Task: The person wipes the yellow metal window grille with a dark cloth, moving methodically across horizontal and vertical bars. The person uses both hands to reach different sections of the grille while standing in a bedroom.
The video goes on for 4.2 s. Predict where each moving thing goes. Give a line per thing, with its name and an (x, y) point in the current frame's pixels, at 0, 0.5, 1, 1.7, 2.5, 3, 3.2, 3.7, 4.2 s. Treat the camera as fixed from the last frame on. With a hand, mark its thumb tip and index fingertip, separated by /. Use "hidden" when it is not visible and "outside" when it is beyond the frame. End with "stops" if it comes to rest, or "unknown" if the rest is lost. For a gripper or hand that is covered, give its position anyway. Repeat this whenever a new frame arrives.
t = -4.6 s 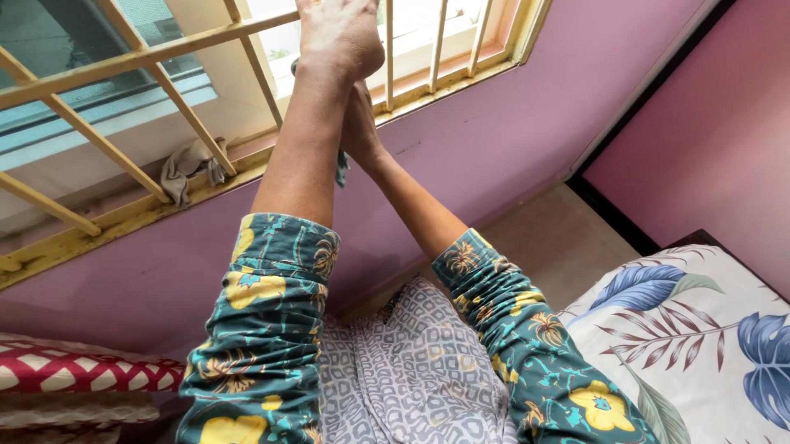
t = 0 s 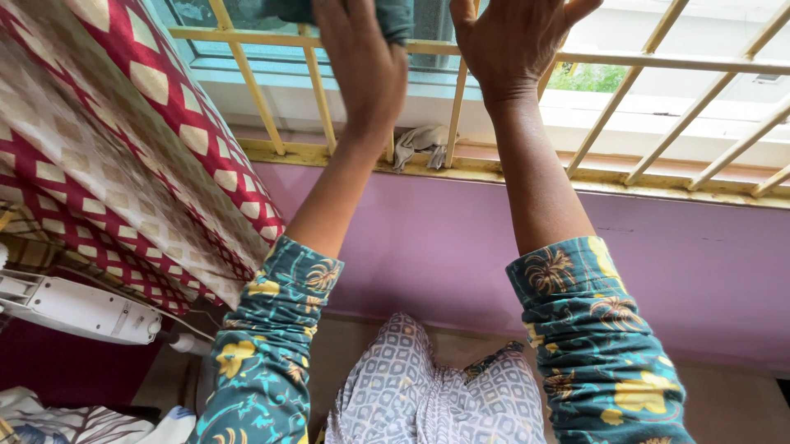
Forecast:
dark green cloth: (377, 17) (397, 26) (388, 12) (403, 110) outside (652, 59) (645, 38) (747, 62) (570, 98)
left hand: (378, 31)/outside (399, 33)/outside (390, 20)/outside (409, 109)/(394, 78) outside outside stops

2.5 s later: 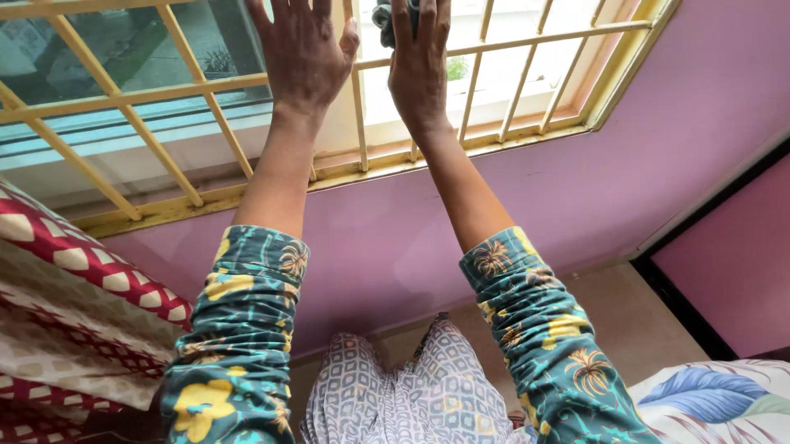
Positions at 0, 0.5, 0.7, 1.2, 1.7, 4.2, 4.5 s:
dark green cloth: (393, 20) (424, 65) (415, 50) (488, 53) (381, 107) (480, 135) (528, 84)
right hand: (402, 35)/outside (429, 69)/(436, 48) (415, 59)/(425, 44) (481, 66)/(497, 46) (378, 113)/(376, 96) (482, 132)/(483, 119) (521, 86)/(531, 74)

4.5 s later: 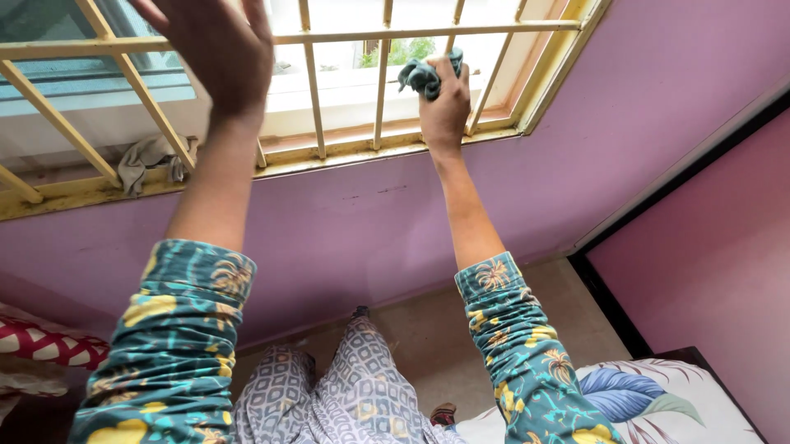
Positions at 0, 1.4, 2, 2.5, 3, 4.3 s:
dark green cloth: (426, 76) (394, 8) (316, 16) (329, 18) outside outside
left hand: outside (385, 106)/(393, 71) (228, 73)/(228, 18) (229, 41)/(223, 10) (243, 58)/(246, 33) outside
right hand: (420, 78)/(427, 66) (392, 29)/outside (341, 18)/outside (352, 17)/(342, 10) outside outside

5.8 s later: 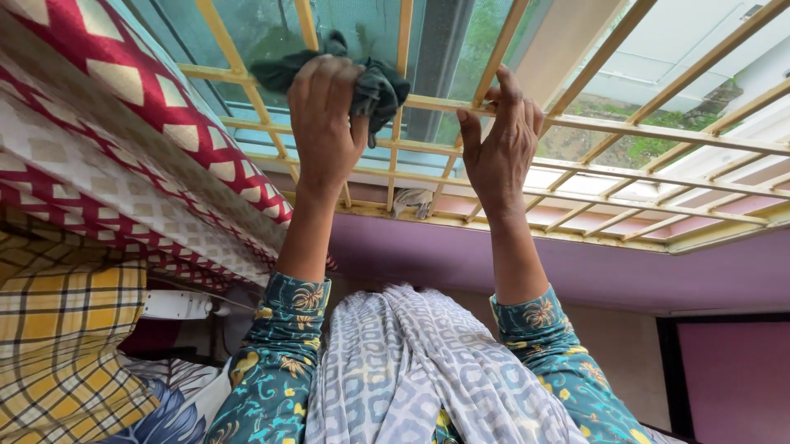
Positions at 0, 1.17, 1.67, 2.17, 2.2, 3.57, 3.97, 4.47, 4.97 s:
dark green cloth: (358, 84) (223, 78) (195, 64) (178, 75) (182, 75) (183, 122) (175, 128) (227, 155) (314, 175)
left hand: (366, 96)/(359, 70) (217, 86)/(198, 53) (184, 76)/(145, 45) (174, 87)/(151, 63) (174, 87)/(151, 63) (199, 161)/(178, 124) (194, 164)/(173, 138) (248, 196)/(250, 175) (307, 193)/(307, 159)
right hand: (458, 106)/(503, 67) (359, 145)/(354, 126) (319, 142)/(303, 112) (324, 138)/(312, 119) (323, 138)/(311, 119) (191, 154)/(174, 120) (200, 176)/(176, 145) (236, 195)/(224, 170) (322, 199)/(322, 176)

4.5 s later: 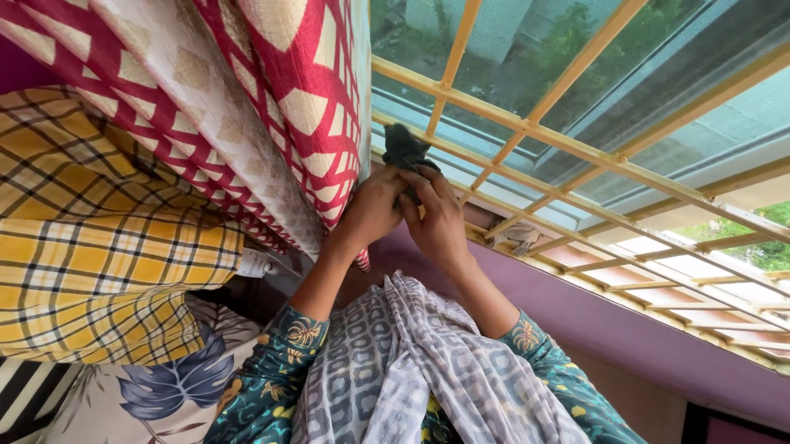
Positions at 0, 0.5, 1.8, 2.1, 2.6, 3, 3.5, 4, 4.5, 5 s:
dark green cloth: (406, 153) (473, 192) outside outside outside outside outside outside outside outside
left hand: (404, 195)/(414, 176) (458, 206)/(475, 176) (756, 330)/outside (721, 313)/(754, 301) (732, 322)/(758, 303) (761, 325)/(752, 288) (768, 329)/(757, 284) (776, 335)/(738, 300) (757, 333)/(708, 298) (758, 328)/(714, 295)
right hand: (406, 195)/(407, 169) (472, 217)/(478, 194) (786, 328)/outside outside outside outside outside outside outside outside

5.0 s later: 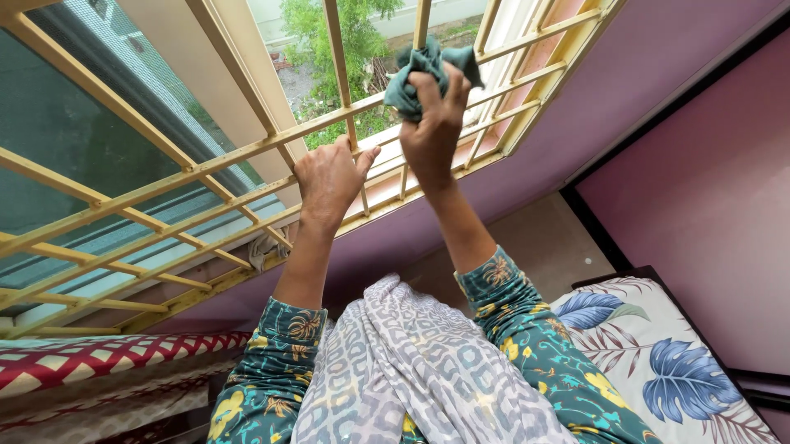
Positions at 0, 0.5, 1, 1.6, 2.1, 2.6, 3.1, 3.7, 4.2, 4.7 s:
dark green cloth: (423, 78) (480, 65) (557, 43) (552, 71) (482, 106) (335, 182) (25, 257) (242, 204) (305, 201) (394, 170)
left hand: (379, 153)/(347, 157) (383, 152)/(351, 157) (386, 153)/(354, 160) (388, 155)/(352, 166) (375, 161)/(353, 141) (327, 213)/(307, 182) (61, 265)/(20, 253) (275, 208)/(256, 203) (337, 208)/(327, 192) (359, 188)/(354, 164)
right hand: (416, 97)/(414, 82) (462, 62)/(476, 63) (550, 58)/(565, 35) (543, 79)/(557, 68) (459, 129)/(468, 107) (333, 224)/(325, 173) (296, 182)/(275, 154) (290, 172)/(272, 126) (322, 190)/(314, 160) (383, 173)/(403, 150)

